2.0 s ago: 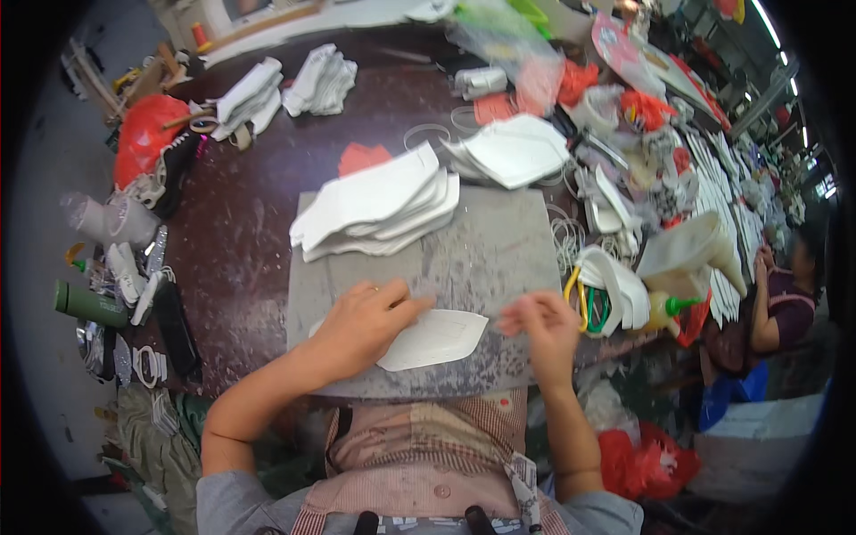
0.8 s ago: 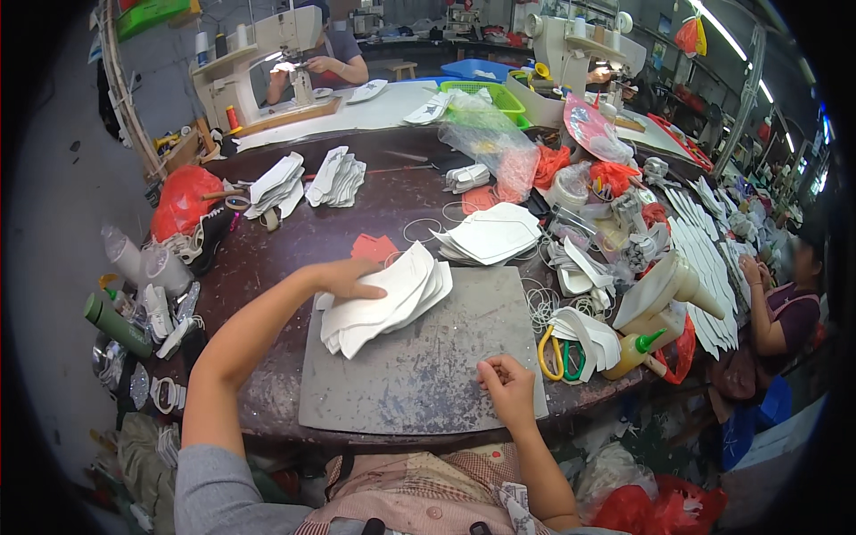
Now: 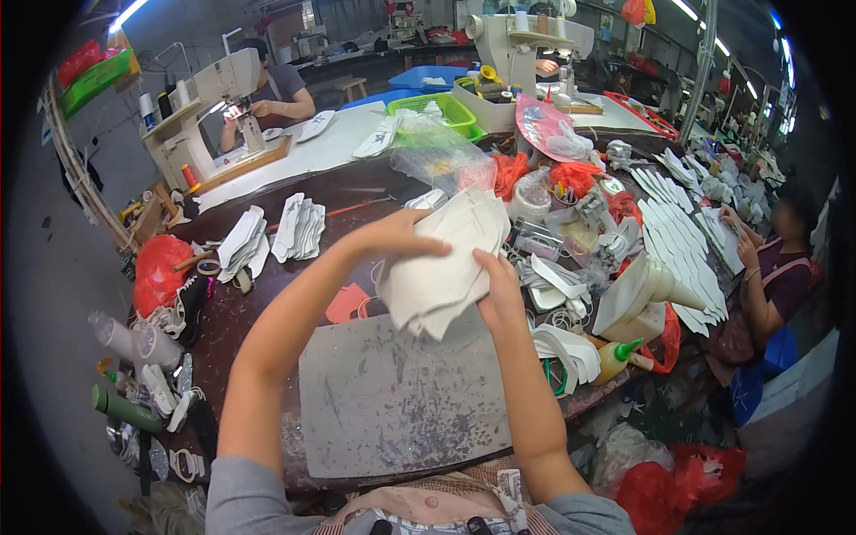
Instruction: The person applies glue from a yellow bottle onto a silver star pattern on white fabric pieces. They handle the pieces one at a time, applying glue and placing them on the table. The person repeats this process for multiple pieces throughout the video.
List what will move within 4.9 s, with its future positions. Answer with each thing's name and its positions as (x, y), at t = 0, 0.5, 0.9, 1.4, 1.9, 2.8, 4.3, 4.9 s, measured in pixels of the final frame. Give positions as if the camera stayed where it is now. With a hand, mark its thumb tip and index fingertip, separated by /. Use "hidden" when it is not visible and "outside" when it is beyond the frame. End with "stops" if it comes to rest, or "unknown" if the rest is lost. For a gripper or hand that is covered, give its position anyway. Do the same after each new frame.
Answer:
stack of plain white fabric pieces: (444, 265) (444, 264) (449, 268) (413, 260) (232, 327) (332, 378) (379, 248) (416, 121)
white rubber band: (380, 271) (380, 271) (380, 271) (382, 271) (383, 270) hidden (374, 225) hidden
left hand: (447, 253)/(440, 233) (438, 223)/(440, 250) (455, 263)/(452, 246) (393, 265)/(397, 251) (204, 353)/(224, 317) (287, 374)/(325, 339) (334, 253)/(352, 242) (400, 290)/(380, 263)
right hand: (478, 249)/(472, 240) (469, 261)/(507, 260) (473, 266)/(503, 254) (473, 256)/(488, 235) (385, 282)/(391, 274) (337, 328)/(327, 310) (398, 245)/(394, 244) (415, 121)/(434, 122)

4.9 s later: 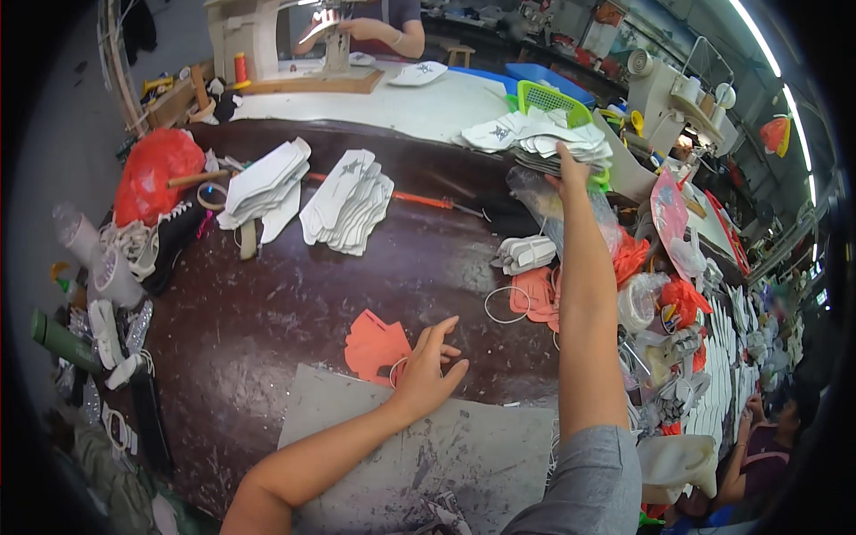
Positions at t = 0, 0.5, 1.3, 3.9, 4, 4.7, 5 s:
stack of plain white fabric pieces: (562, 144) (544, 178) (566, 185) stops
stack of white fabric pieces with silver stars: (346, 201) (346, 201) (348, 202) (190, 446) stops
white fabric piece with silver star: hidden hidden hidden hidden hidden (178, 463) (189, 435)
left hand: (465, 364)/(455, 318) (453, 356)/(443, 316) (341, 175)/(320, 183) (627, 532)/(650, 514) outside/(654, 523) (207, 463)/(188, 442) (206, 434)/(175, 408)
right hand: (556, 142)/(571, 151) (558, 161)/(563, 175) (488, 270)/(503, 235) (615, 514)/(611, 512) (618, 522)/(614, 515) outside/(688, 520) outside/(622, 514)

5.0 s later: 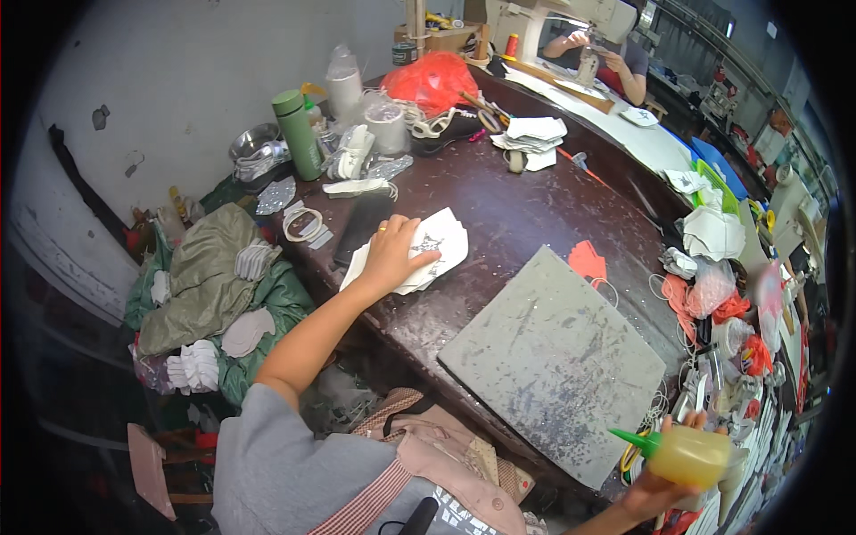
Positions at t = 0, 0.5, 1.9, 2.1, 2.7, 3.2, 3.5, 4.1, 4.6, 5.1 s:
yellow glue bottle with green nozzle: (685, 456) (718, 494) (623, 403) (623, 405) (624, 402) (614, 419) (591, 440) (617, 425) (611, 434) (604, 449)
white fabric piece with silver star: (412, 250) (511, 344) (520, 395) (520, 396) (522, 395) (521, 396) (521, 396) (530, 393) (531, 392) (551, 383)
left hand: (434, 255)/(417, 225) (515, 322)/(527, 288) (520, 400)/(542, 387) (518, 400)/(542, 388) (522, 399)/(541, 386) (522, 398)/(540, 387) (523, 394)/(541, 385) (533, 386)/(550, 377) (534, 383)/(553, 375) (533, 421)/(543, 413)
right hand: (688, 474)/(706, 421) (702, 527)/(727, 487) (638, 402)/(630, 398) (636, 403)/(630, 399) (636, 400)/(632, 396) (627, 417)/(623, 413) (611, 442)/(612, 435) (625, 426)/(629, 422) (626, 440)/(623, 431) (620, 457)/(623, 442)

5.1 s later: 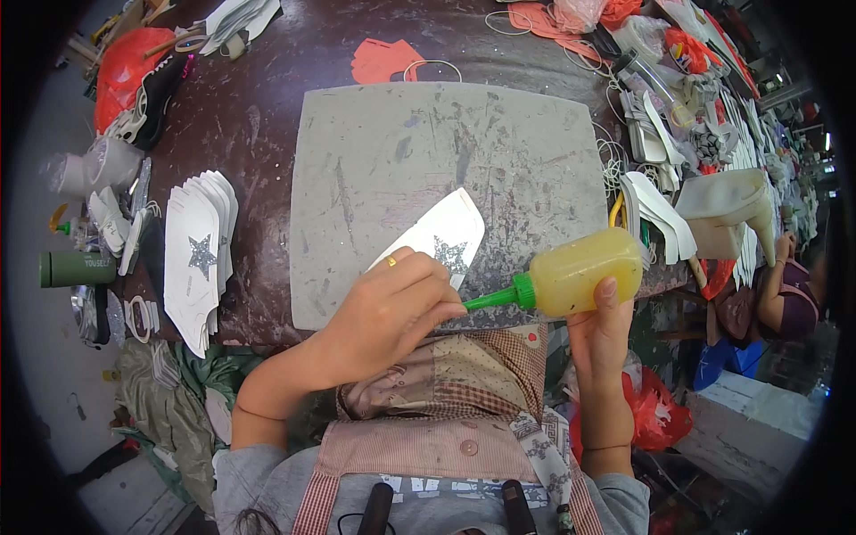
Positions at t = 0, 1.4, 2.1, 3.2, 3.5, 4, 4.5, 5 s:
yellow glue bottle with green nozzle: (582, 273) (558, 272) (611, 260) (614, 239) (628, 243) (552, 193) (557, 225) (575, 260)
white fabric piece with silver star: (435, 254) (427, 273) (577, 76) (586, 83) stops
white fabric piece with silver star: hidden hidden hidden (199, 256) (343, 311) (407, 295) (409, 294) (407, 280)
left hand: (454, 319)/(454, 304) (415, 259)/(407, 227) (570, 52)/(571, 48) (196, 245)/(177, 232) (327, 282)/(318, 259) (400, 286)/(423, 266) (402, 283)/(418, 262) (392, 266)/(406, 245)
right hand: (611, 279)/(600, 242) (557, 286)/(568, 259) (644, 285)/(625, 245) (642, 255)/(626, 223) (659, 251)/(640, 218) (574, 184)/(560, 178) (578, 218)/(571, 210) (600, 266)/(585, 244)

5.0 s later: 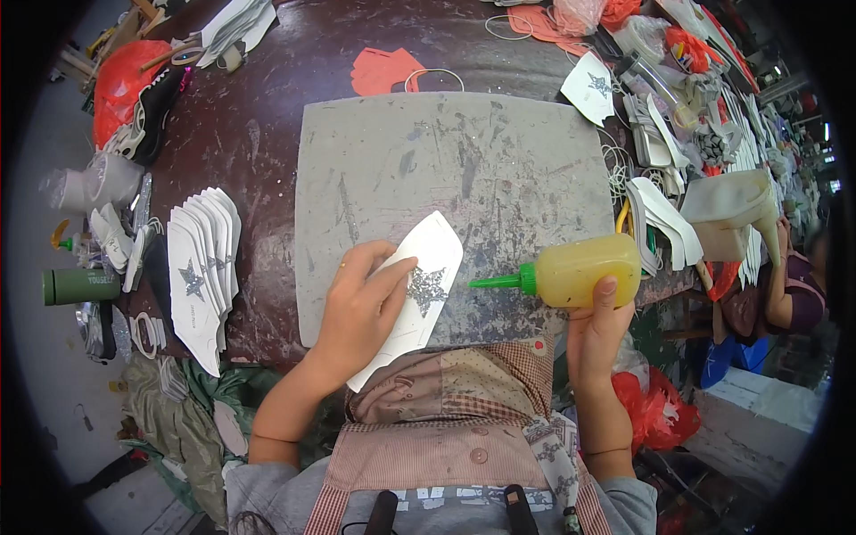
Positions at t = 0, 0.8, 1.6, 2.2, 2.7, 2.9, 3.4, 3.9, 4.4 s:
yellow glue bottle with green nozzle: (583, 272) (565, 275) (533, 309) (628, 267) (633, 262) (626, 247) (631, 251) (589, 232) (576, 228)
white fabric piece with silver star: (415, 294) (414, 291) (413, 294) (582, 86) stops
white fabric piece with silver star: hidden hidden hidden hidden hidden hidden (218, 289) (424, 314) (414, 314)
left hand: (399, 282)/(413, 261) (401, 284)/(415, 261) (400, 278)/(403, 232) (559, 66)/(556, 49) (472, 69)/(480, 46) (190, 242)/(161, 221) (218, 271)/(196, 263) (431, 321)/(436, 294) (410, 311)/(397, 264)
right hand: (608, 278)/(593, 254) (591, 280)/(582, 255) (542, 328)/(557, 283) (658, 287)/(636, 245) (660, 281)/(639, 244) (658, 262)/(635, 229) (660, 264)/(642, 232) (621, 230)/(601, 209) (604, 225)/(594, 206)

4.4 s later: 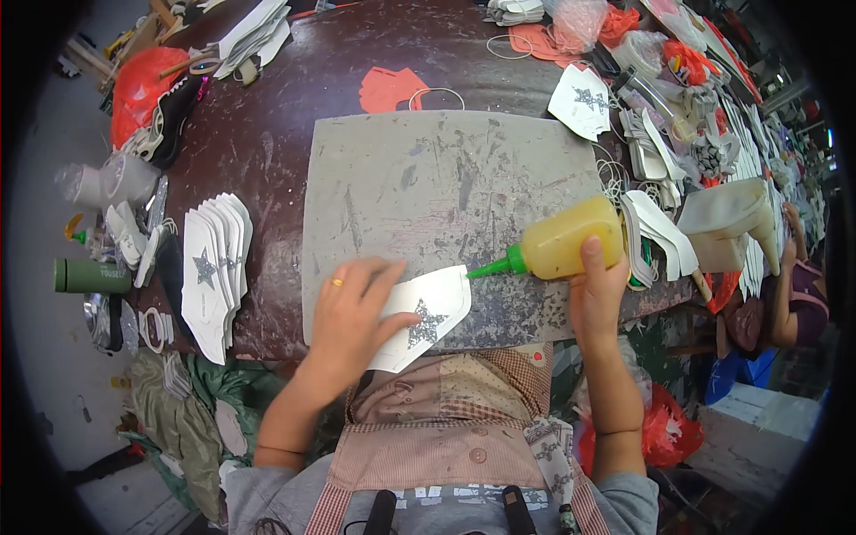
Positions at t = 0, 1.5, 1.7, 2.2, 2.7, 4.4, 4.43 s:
yellow glue bottle with green nozzle: (568, 239) (606, 274) (565, 271) (574, 286) (559, 308) (637, 275) (633, 274)
white fabric piece with silver star: (412, 318) (422, 309) (428, 308) (433, 307) (434, 307) (578, 108) (578, 108)
left hand: (409, 316)/(397, 271) (417, 298)/(414, 267) (418, 301)/(426, 279) (418, 300)/(426, 279) (421, 299)/(427, 279) (354, 102)/(330, 54) (285, 135)/(264, 93)
right hand: (594, 235)/(587, 218) (625, 279)/(616, 255) (591, 272)/(587, 253) (594, 292)/(586, 270) (569, 320)/(568, 293) (658, 291)/(636, 254) (660, 291)/(638, 254)

